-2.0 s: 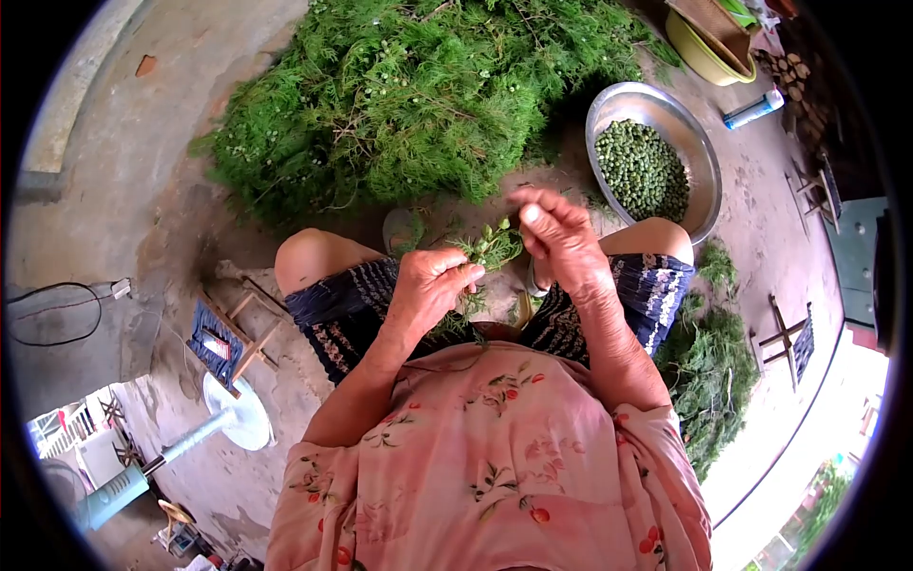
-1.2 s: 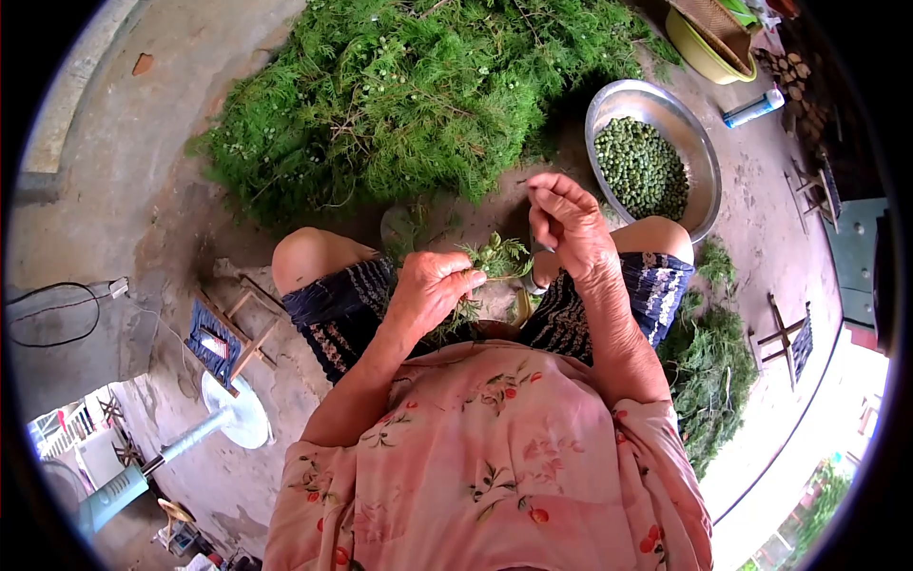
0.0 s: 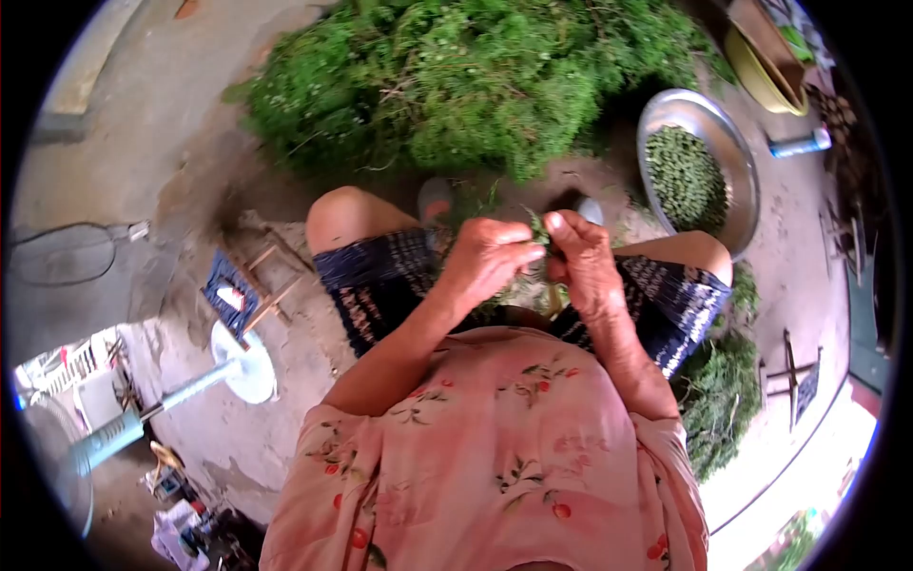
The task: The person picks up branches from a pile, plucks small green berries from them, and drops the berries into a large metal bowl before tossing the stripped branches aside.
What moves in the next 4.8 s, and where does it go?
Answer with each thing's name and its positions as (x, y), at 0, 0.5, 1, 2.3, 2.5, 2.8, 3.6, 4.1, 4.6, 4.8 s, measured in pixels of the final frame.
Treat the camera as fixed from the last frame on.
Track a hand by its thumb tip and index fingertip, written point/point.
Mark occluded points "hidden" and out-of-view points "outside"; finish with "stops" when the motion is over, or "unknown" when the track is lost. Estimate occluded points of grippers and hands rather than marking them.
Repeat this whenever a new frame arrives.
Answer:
leafy cypress branch: (514, 260) (510, 241) (509, 228) (474, 189) (487, 149) (506, 99) (460, 145) (563, 148) (714, 375) (714, 375)
left hand: (541, 253)/(525, 263) (527, 228)/(511, 248) (527, 220)/(522, 236) (386, 105)/(420, 110) (409, 86)/(432, 83) (510, 140)/(474, 117) (436, 125)/(478, 121) (509, 201)/(507, 182) (270, 280)/(240, 277) (309, 257)/(274, 235)
right hand: (549, 220)/(545, 236) (595, 203)/(579, 197) (599, 191)/(585, 190) (547, 198)/(522, 189) (539, 184)/(542, 167) (551, 169)/(545, 143) (506, 238)/(515, 185) (643, 178)/(647, 153) (773, 319)/(770, 325) (753, 374)/(747, 379)

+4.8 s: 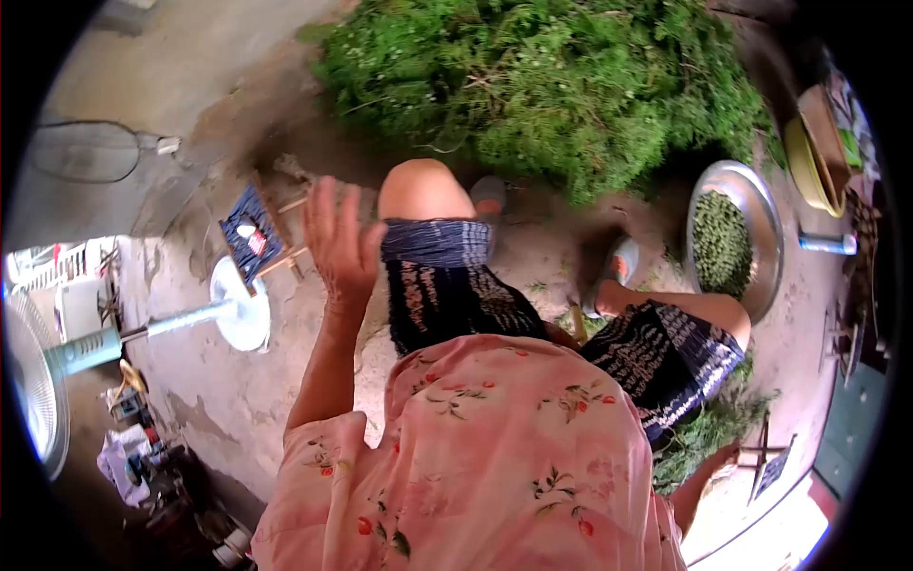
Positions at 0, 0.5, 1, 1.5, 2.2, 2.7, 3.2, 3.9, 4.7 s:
small cypress sprig with berries: hidden hidden hidden hidden hidden (609, 81) (639, 21) (596, 34) (578, 13)
left hand: (380, 223)/(351, 189) (396, 211)/(405, 209) (498, 136)/(493, 113) (547, 25)/(548, 28) (545, 26)/(546, 29) (559, 25)/(562, 26) (542, 17)/(546, 18) (586, 13)/(581, 5) (577, 17)/(576, 20)
right hand: (735, 441)/(728, 444) (710, 447)/(703, 452) (770, 275)/(770, 267) (638, 158)/(639, 138) (612, 79)/(608, 85) (617, 99)/(614, 88) (658, 23)/(657, 17) (618, 44)/(613, 29) (608, 51)/(594, 39)

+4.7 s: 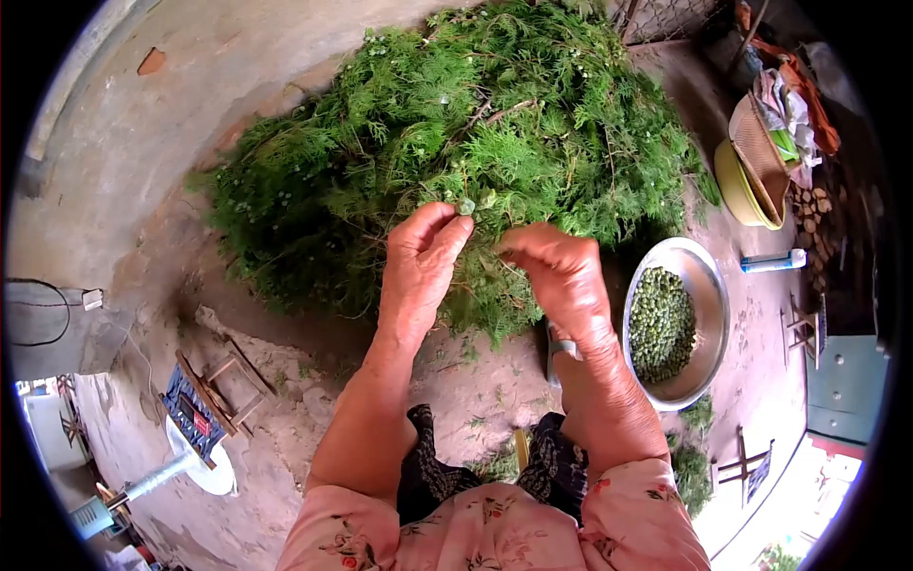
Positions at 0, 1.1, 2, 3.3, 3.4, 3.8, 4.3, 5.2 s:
small cypress sprig with berries: (468, 208) (507, 239) (508, 252) (528, 287) (534, 291) (522, 285) (514, 299) (682, 566)
left hand: (467, 220)/(465, 221) (514, 244)/(510, 236) (515, 252)/(515, 256) (494, 258)/(505, 232) (502, 274)/(519, 246) (522, 256)/(525, 251) (526, 281)/(528, 249) (690, 550)/(713, 552)
right hand: (511, 261)/(491, 254) (530, 234)/(531, 223) (528, 249)/(539, 228) (590, 250)/(577, 264) (582, 255)/(574, 275) (551, 266)/(560, 263) (727, 311)/(738, 289) (619, 442)/(649, 416)

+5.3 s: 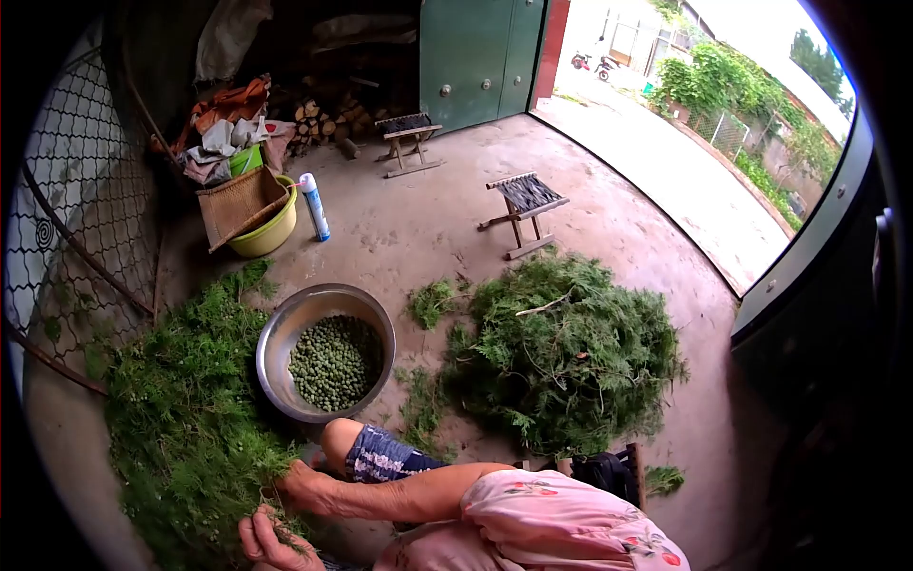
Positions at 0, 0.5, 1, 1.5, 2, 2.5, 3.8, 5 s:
small cypress sprig with berries: (285, 534) (323, 549) hidden hidden hidden hidden hidden hidden
cypress branch with green berries: (260, 471) (263, 482) (288, 516) (283, 508) (295, 529) (310, 531) (334, 531) (339, 537)
left hand: (242, 512)/(250, 504) (311, 543)/(301, 528) (275, 532)/(263, 516) (305, 528)/(288, 518) (285, 533)/(293, 519) (285, 520)/(283, 516) (303, 515)/(301, 509) (288, 516)/(301, 518)
right hand: (283, 503)/(277, 483) (273, 479)/(277, 472) (302, 540)/(314, 525) (312, 523)/(311, 514) (315, 540)/(292, 524) (302, 492)/(297, 483) (304, 503)/(290, 481) (312, 499)/(296, 493)

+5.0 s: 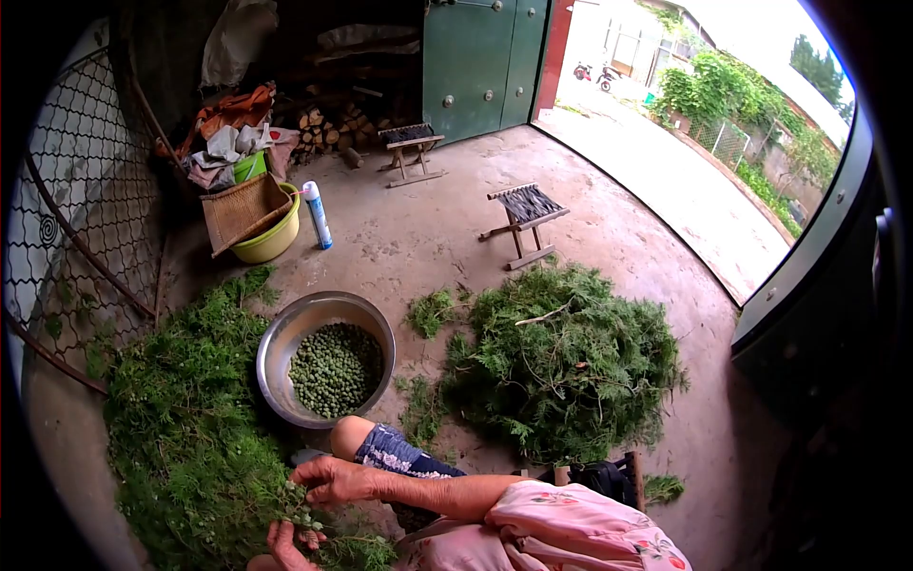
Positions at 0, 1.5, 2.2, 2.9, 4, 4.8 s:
left hand: (284, 517)/(298, 520) (302, 510)/(305, 524) (304, 504)/(311, 517) (295, 512)/(307, 520) (294, 506)/(311, 513) (297, 504)/(304, 513)
right hand: (309, 501)/(294, 495) (315, 490)/(303, 475) (316, 482)/(303, 467) (312, 484)/(303, 478) (305, 484)/(308, 499) (299, 486)/(293, 484)

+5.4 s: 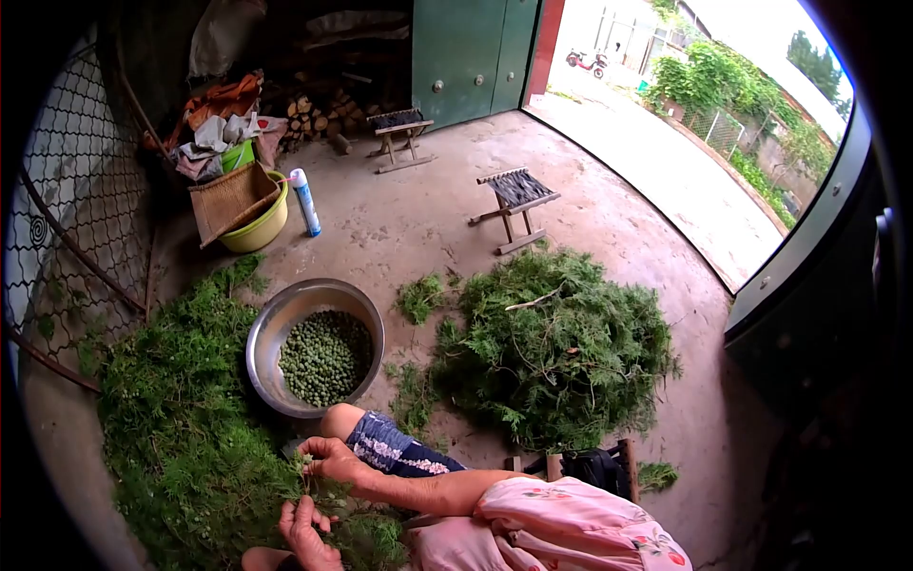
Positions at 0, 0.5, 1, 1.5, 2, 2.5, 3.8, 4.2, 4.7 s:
left hand: (303, 497)/(307, 510) (277, 501)/(288, 513) (281, 500)/(292, 511) (280, 498)/(290, 504) (286, 494)/(294, 505) (284, 495)/(293, 506) (288, 498)/(297, 510) (286, 499)/(294, 510) (294, 494)/(305, 500)
right hand: (299, 464)/(294, 458) (313, 447)/(305, 443) (304, 501)/(295, 499) (294, 496)/(290, 493) (294, 495)/(299, 500) (295, 490)/(301, 501) (296, 496)/(290, 497) (294, 493)/(307, 502) (300, 486)/(288, 483)

